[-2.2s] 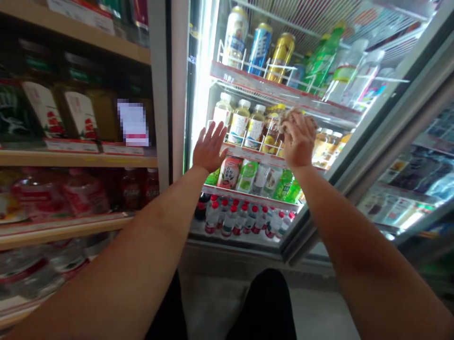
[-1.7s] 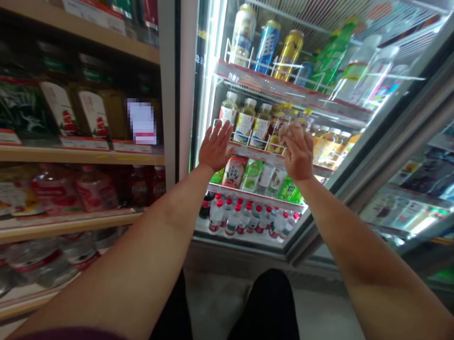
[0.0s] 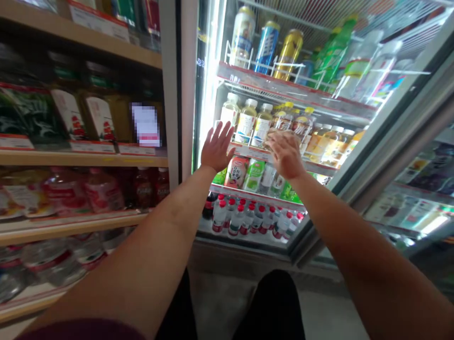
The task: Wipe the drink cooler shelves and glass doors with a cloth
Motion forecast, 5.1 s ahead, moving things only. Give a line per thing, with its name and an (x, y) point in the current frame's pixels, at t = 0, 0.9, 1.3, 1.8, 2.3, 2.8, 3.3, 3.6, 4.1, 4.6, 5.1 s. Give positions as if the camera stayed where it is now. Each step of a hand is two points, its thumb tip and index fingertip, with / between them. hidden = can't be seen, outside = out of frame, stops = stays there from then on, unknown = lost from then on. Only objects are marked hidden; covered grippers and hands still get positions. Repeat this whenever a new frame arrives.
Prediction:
beige cleaning cloth: (282, 140) (285, 134) (285, 130) (276, 147) (270, 145) (270, 143) (278, 134) (272, 144) (288, 136) (299, 138) (299, 151)
right hand: (274, 147)/(263, 142) (275, 146)/(266, 137) (278, 143)/(267, 132) (263, 166)/(260, 146) (264, 158)/(253, 144) (262, 155)/(251, 143) (268, 147)/(257, 134) (266, 154)/(252, 144) (279, 148)/(268, 135) (290, 149)/(282, 134) (293, 158)/(285, 147)

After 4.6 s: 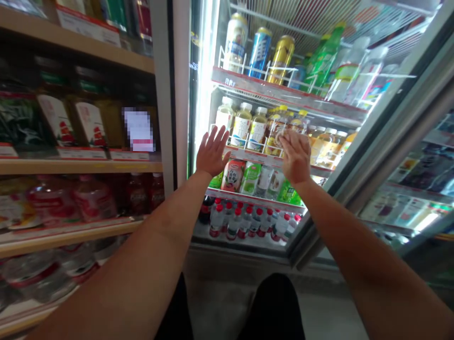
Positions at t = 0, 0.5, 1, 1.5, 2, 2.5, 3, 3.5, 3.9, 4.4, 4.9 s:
beige cleaning cloth: (294, 141) (295, 154) (303, 160) (319, 153) (307, 137) (271, 133) (246, 112) (269, 94) (292, 107) (305, 137) (315, 160)
right hand: (285, 152)/(277, 137) (289, 161)/(280, 150) (296, 168)/(286, 159) (313, 164)/(307, 153) (300, 149)/(294, 135) (264, 140)/(254, 126) (237, 128)/(224, 116) (256, 113)/(249, 92) (283, 119)/(275, 106) (297, 141)/(287, 131) (306, 169)/(297, 159)

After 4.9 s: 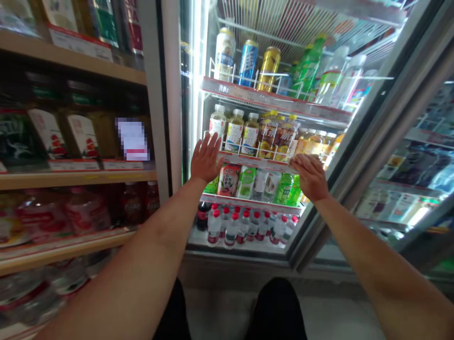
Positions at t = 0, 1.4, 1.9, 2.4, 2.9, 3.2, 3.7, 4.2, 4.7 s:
beige cleaning cloth: (306, 161) (248, 162) (247, 125) (239, 94) (239, 86) (291, 62) (309, 73) (288, 79) (292, 96)
right hand: (298, 170)/(289, 162) (243, 171)/(232, 161) (242, 134)/(230, 121) (230, 106)/(220, 95) (231, 97)/(223, 89) (280, 70)/(287, 53) (294, 79)/(307, 62) (278, 87)/(281, 72) (281, 106)/(281, 91)

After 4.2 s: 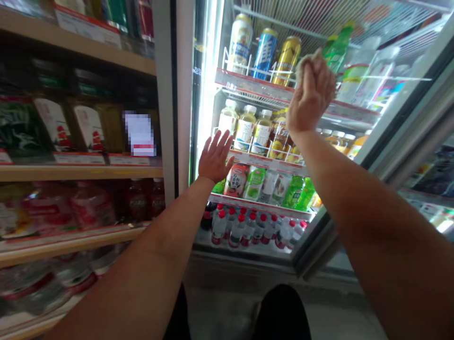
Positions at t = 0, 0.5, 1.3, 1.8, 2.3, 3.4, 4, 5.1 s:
beige cleaning cloth: (314, 72) (317, 92) (339, 106) (338, 132) (369, 141) (289, 183) (253, 175) (277, 192)
right hand: (303, 81)/(305, 64) (303, 102)/(303, 85) (327, 114)/(323, 99) (325, 142)/(321, 130) (355, 150)/(358, 135) (284, 193)/(274, 179) (249, 185)/(240, 173) (270, 202)/(261, 191)

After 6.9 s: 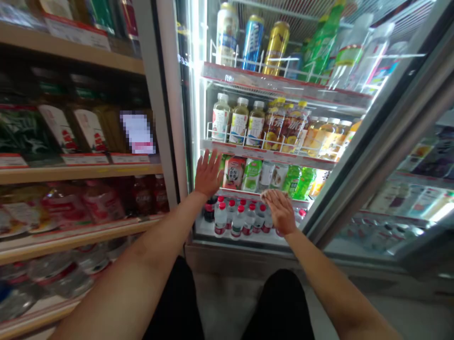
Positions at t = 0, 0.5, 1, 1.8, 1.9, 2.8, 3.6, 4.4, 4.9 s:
beige cleaning cloth: (275, 197) (239, 193) (230, 172) (211, 124) (220, 138) (224, 119) (227, 79) (238, 96) (241, 67)
left hand: (222, 169)/(222, 153) (230, 210)/(227, 193) unknown
right hand: (271, 203)/(263, 194) (239, 201)/(234, 191) (273, 160)/(271, 144) (308, 135)/(317, 115) stops

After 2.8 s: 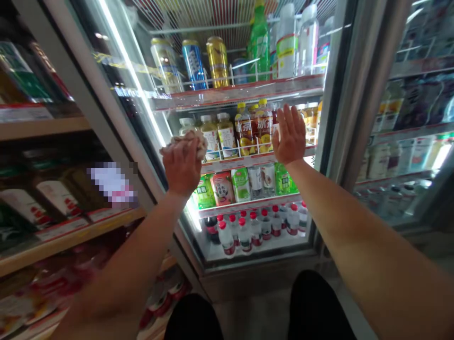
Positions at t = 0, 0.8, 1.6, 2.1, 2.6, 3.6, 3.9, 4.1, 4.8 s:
beige cleaning cloth: (186, 145) (172, 109) (191, 119) (183, 92) (188, 89) (204, 88) (221, 106) (214, 110) (201, 106)
left hand: (199, 157)/(198, 141) (190, 126)/(190, 110) (207, 136)/(209, 118) (192, 111)/(198, 98) (201, 109)/(206, 93) (216, 108)/(227, 94) (230, 125)/(243, 117) (220, 124)/(232, 112) (210, 125)/(222, 112)

